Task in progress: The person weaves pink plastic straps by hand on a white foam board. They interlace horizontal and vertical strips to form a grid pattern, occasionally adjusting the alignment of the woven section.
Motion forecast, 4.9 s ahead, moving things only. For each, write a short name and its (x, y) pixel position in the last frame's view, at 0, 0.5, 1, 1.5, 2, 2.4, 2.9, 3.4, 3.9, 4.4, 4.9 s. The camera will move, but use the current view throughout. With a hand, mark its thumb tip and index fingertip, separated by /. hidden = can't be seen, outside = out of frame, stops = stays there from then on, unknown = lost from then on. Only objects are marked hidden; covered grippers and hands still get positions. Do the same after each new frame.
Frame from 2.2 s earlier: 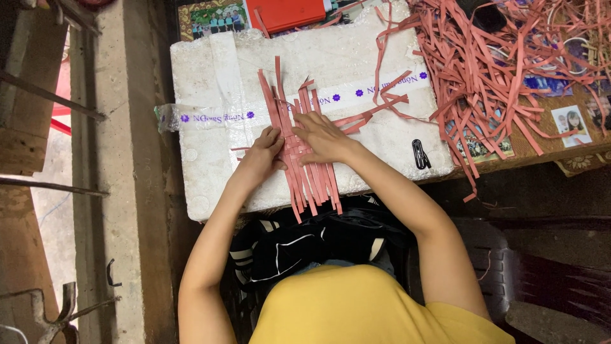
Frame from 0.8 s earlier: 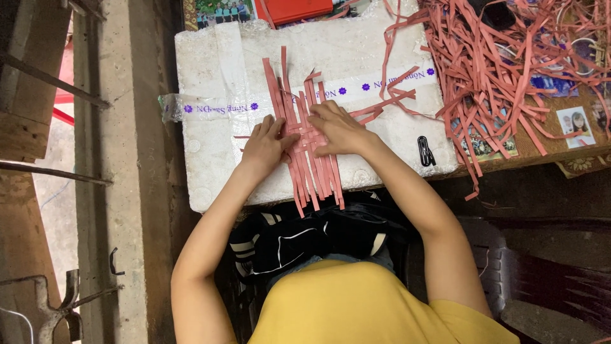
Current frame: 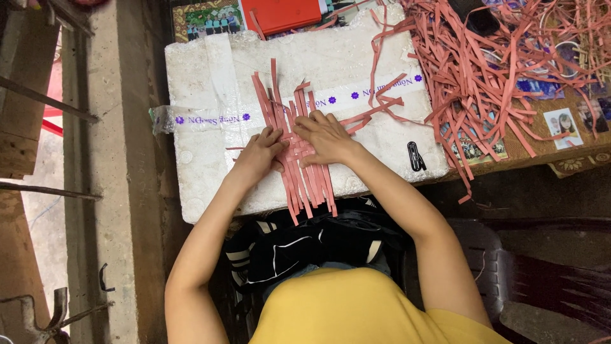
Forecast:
left hand: (282, 171)/(287, 146) (291, 136)/(285, 132) (295, 124)/(286, 127) (296, 126)/(285, 129) (297, 127)/(287, 127) (295, 126)/(287, 126) (297, 126)/(286, 121) stops
right hand: (303, 166)/(294, 130) (302, 169)/(297, 126) (301, 178)/(307, 169) (293, 190)/(305, 167) (298, 194)/(306, 166) (298, 195)/(306, 166) (304, 192)/(307, 164) (306, 182)/(306, 165) (307, 180)/(303, 168) (303, 182)/(301, 168) (309, 178)/(307, 164)

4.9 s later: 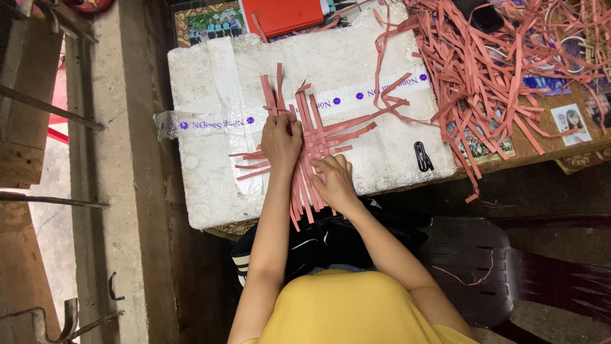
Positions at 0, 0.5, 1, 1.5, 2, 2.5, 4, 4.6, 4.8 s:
right hand: (312, 178)/(311, 165) (314, 181)/(308, 170) (321, 176)/(317, 166) (319, 181)/(317, 166) (322, 178)/(318, 164) (320, 175)/(325, 169) (323, 174)/(323, 164) stops

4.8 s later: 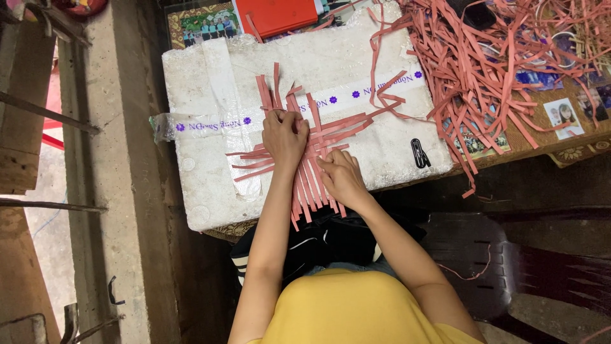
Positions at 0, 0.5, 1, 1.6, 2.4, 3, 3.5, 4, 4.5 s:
left hand: (304, 124)/(298, 122) (309, 121)/(301, 120) (320, 121)/(309, 121) (313, 124)/(308, 126) (311, 125)/(306, 123) (310, 125)/(305, 124) (312, 122)/(310, 112) (315, 124)/(307, 109) (275, 136)/(279, 126)
right hand: (323, 176)/(318, 165) (328, 169)/(322, 153) (326, 170)/(321, 160) (327, 171)/(314, 162) (326, 172)/(320, 160) (326, 174)/(319, 161) (323, 177)/(318, 162) (317, 155)/(313, 141) (317, 159)/(313, 144)

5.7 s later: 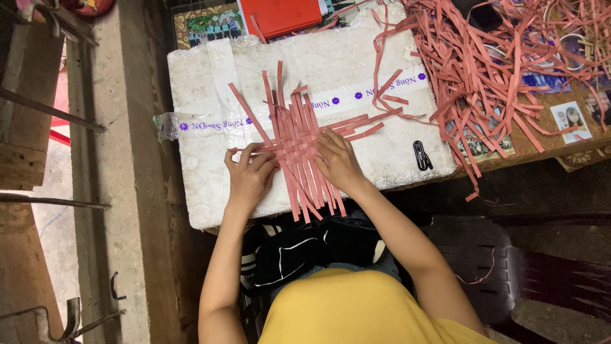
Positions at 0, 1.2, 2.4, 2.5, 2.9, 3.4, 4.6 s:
left hand: (277, 163)/(276, 164) (283, 169)/(274, 144) (278, 166)/(278, 141) (278, 166)/(278, 142) (286, 173)/(278, 143) (291, 184)/(279, 142) (274, 173)/(272, 143)
right hand: (312, 158)/(313, 145) (311, 159)/(313, 144) (306, 171)/(312, 143) stops

